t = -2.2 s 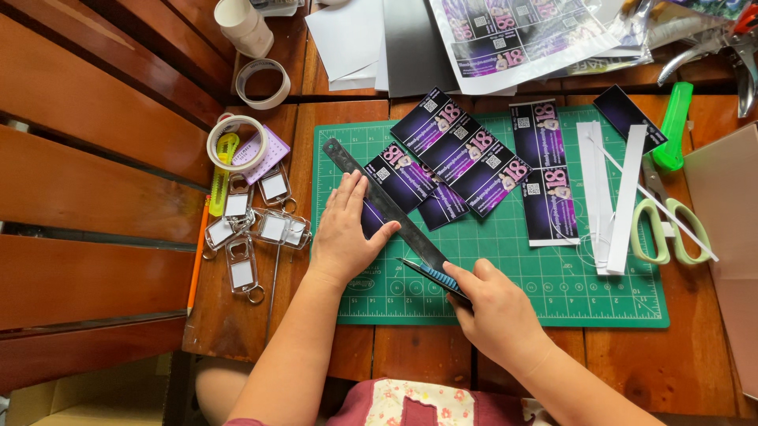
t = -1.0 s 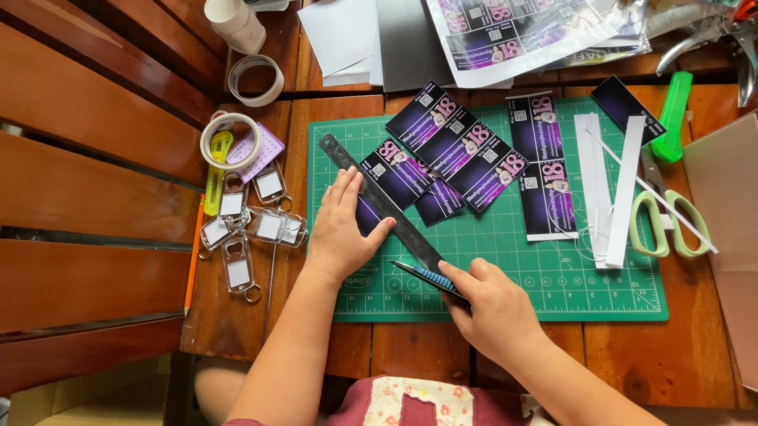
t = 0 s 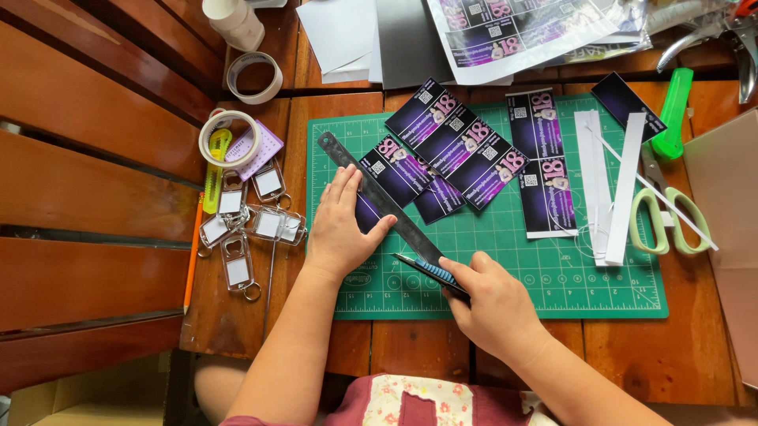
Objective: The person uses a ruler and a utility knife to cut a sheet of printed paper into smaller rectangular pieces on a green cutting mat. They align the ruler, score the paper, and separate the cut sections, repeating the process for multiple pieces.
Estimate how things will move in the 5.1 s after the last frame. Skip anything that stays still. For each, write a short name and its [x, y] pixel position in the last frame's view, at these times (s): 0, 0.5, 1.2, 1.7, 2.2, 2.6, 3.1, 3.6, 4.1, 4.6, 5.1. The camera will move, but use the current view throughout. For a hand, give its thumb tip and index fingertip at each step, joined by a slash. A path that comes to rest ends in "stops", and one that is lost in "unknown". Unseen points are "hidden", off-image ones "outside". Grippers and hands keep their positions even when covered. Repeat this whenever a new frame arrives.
metal ruler: [390, 207] [390, 207] [390, 207] [390, 207] [396, 218] [383, 212] [380, 209] [373, 201] [392, 215] stops
blue utility knife: [432, 273] [434, 273] [434, 274] [433, 273] [424, 210] [372, 174] [368, 176] [363, 179] [395, 209] [430, 240] [469, 264]
left hand: [393, 217]/[358, 171] [394, 217]/[358, 172] [394, 217]/[358, 171] [394, 217]/[356, 171] [396, 223]/[358, 175] [388, 218]/[357, 173] [382, 216]/[359, 173] [374, 207]/[360, 174] [391, 219]/[357, 174] stops
right hand: [451, 294]/[443, 260] [450, 293]/[442, 259] [450, 293]/[442, 259] [450, 293]/[442, 259] [420, 241]/[429, 205] [383, 194]/[371, 158] [378, 193]/[370, 164] [376, 195]/[364, 167] [410, 232]/[396, 202] [445, 268]/[428, 229] [455, 293]/[476, 265]

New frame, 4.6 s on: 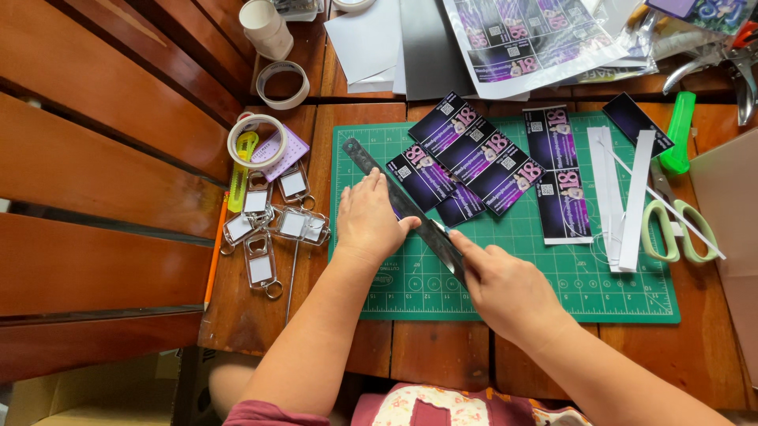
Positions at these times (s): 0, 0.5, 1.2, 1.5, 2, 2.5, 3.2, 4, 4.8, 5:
metal ruler: [417, 219] [418, 221] [417, 217] [418, 216] [418, 217] [417, 216] [417, 217] [416, 219] [393, 201] [392, 200]
blue utility knife: [454, 243] [488, 268] [475, 278] [474, 279] [474, 279] [472, 282] [471, 283] [468, 225] [388, 182] [388, 184]
left hand: [417, 224]/[380, 178] [416, 221]/[380, 177] [415, 221]/[380, 177] [414, 221]/[379, 177] [414, 220]/[380, 177] [414, 220]/[380, 176] [414, 220]/[380, 176] [416, 225]/[379, 179] [401, 212]/[380, 179] [397, 209]/[381, 179]
right hand: [468, 269]/[451, 231] [475, 295]/[494, 269] [479, 300]/[482, 278] [479, 300]/[480, 279] [480, 301]/[480, 279] [483, 308]/[478, 281] [483, 310]/[478, 284] [471, 257]/[467, 221] [403, 205]/[394, 171] [400, 204]/[389, 173]

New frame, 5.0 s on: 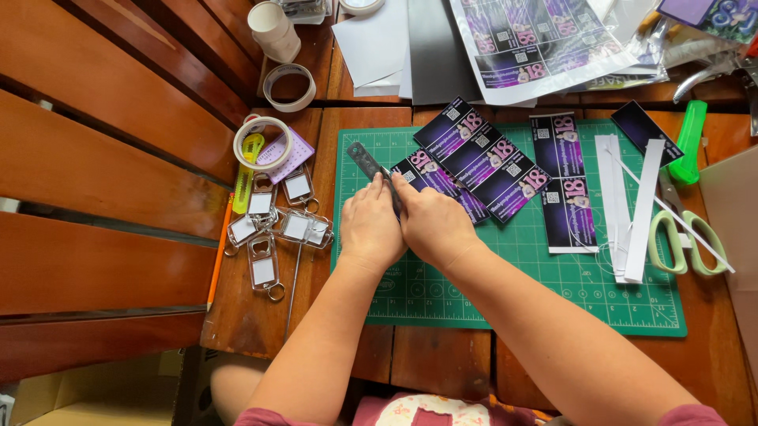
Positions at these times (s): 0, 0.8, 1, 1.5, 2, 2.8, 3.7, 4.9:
metal ruler: [397, 205] [426, 227] [427, 229] [428, 258] stops
blue utility knife: [393, 189] [451, 246] [480, 255] [582, 281] [565, 312] [534, 306] stops
purple printed card: hidden hidden [398, 217] [386, 215] [388, 220] [374, 204] [387, 191] hidden
purple printed card: [426, 174] [426, 174] [426, 174] [426, 174] [426, 174] [426, 174] [424, 154] [403, 214]
purple printed card: [474, 207] [474, 207] [474, 207] [474, 207] [474, 207] [474, 207] [474, 207] [452, 197]
left hand: [401, 214]/[386, 184] [420, 229]/[383, 182] [421, 224]/[383, 181] [407, 236]/[365, 184] [404, 228]/[352, 180] [365, 189]/[357, 172] [368, 178]/[384, 166] [370, 177]/[392, 167]
right hand: [405, 209]/[394, 178] [461, 272]/[444, 232] [486, 278]/[478, 236] [574, 286]/[573, 273] [578, 323]/[543, 278] [524, 242]/[521, 227] [447, 166]/[450, 159] [451, 225]/[479, 190]

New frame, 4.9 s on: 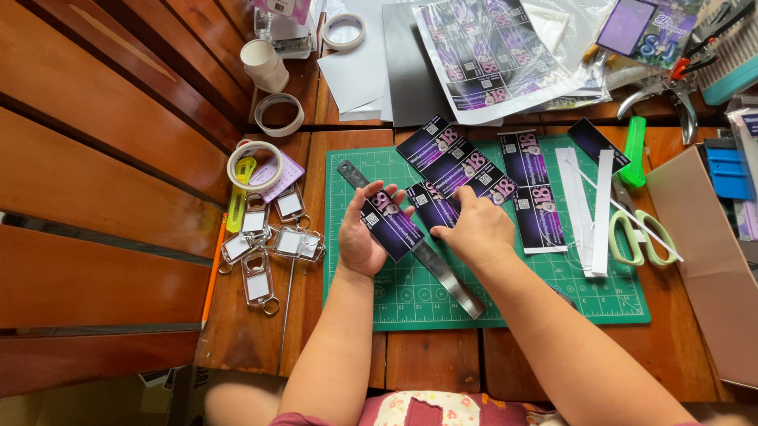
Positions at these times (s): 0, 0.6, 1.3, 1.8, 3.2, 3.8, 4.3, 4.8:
purple printed card: [391, 225] [390, 228] [392, 230] [414, 231] hidden hidden hidden hidden
purple printed card: [435, 207] [434, 208] [474, 229] [490, 200] [452, 241] [460, 259] [515, 234] hidden
left hand: [358, 192]/[379, 182] [369, 193]/[382, 185] [373, 193]/[386, 185] [398, 191]/[407, 182] [422, 191]/[475, 210] [446, 209]/[481, 243] [448, 258]/[469, 262] [406, 233]/[403, 222]
right hand: [436, 234]/[458, 201] [443, 230]/[454, 199] [501, 227]/[485, 213] [522, 209]/[517, 188] [452, 292]/[444, 188] [472, 232]/[468, 225] [560, 238]/[545, 208] [658, 238]/[646, 232]

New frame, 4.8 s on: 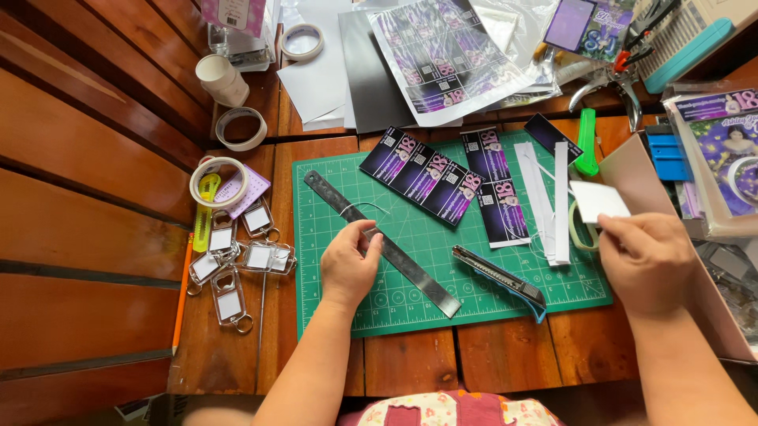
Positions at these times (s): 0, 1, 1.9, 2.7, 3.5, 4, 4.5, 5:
metal ruler: [384, 245] [384, 245] [381, 261] [503, 284] [605, 239] [615, 238] [648, 220] [595, 254]
blue utility knife: [502, 279] [495, 271] [439, 247] [548, 296] [585, 303] [590, 303] [614, 295] [581, 301]
purple printed card: [599, 202] [597, 219] stops
strip of three purple printed cards: [420, 176] [420, 176] [420, 176] [420, 176] [431, 175] [426, 164] [518, 136] [383, 162]
left hand: [378, 237]/[374, 226] [380, 239]/[376, 232] [351, 219]/[341, 222] [406, 197]/[399, 185] [424, 164]/[390, 133] [389, 141]/[385, 131] [510, 141]/[515, 137] [316, 172]/[292, 157]
right hand: [615, 222]/[603, 218] [502, 289]/[507, 265] [436, 293]/[443, 267] [520, 317]/[525, 310] [552, 310]/[541, 286] [557, 309]/[548, 283] [576, 300]/[574, 273] [548, 317]/[542, 291]

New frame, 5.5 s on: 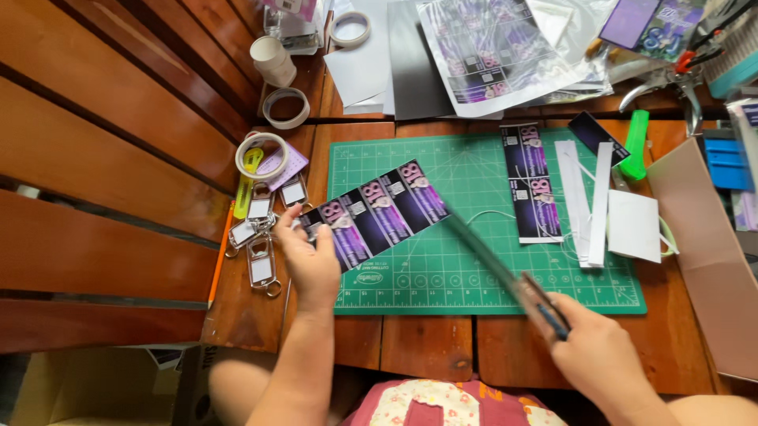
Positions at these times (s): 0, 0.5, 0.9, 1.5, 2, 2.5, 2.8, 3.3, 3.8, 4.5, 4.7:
metal ruler: [495, 263] [529, 237] [437, 222] [441, 216] [424, 217] stops
blue utility knife: [546, 308] [606, 304] [495, 263] [488, 263] [476, 270] [472, 273] stops
strip of three purple printed cards: [373, 217] [398, 213] [393, 213] [403, 204] stops
left hand: [321, 232]/[303, 212] [391, 225]/[366, 195] [431, 241]/[399, 192] [417, 223]/[409, 188] [429, 240]/[405, 192] [431, 235]/[402, 184] stops
right hand: [545, 327]/[538, 305] [574, 320]/[565, 294] [476, 287]/[470, 260] [479, 293]/[484, 255] [472, 294]/[472, 262] [471, 295]/[467, 261] stops

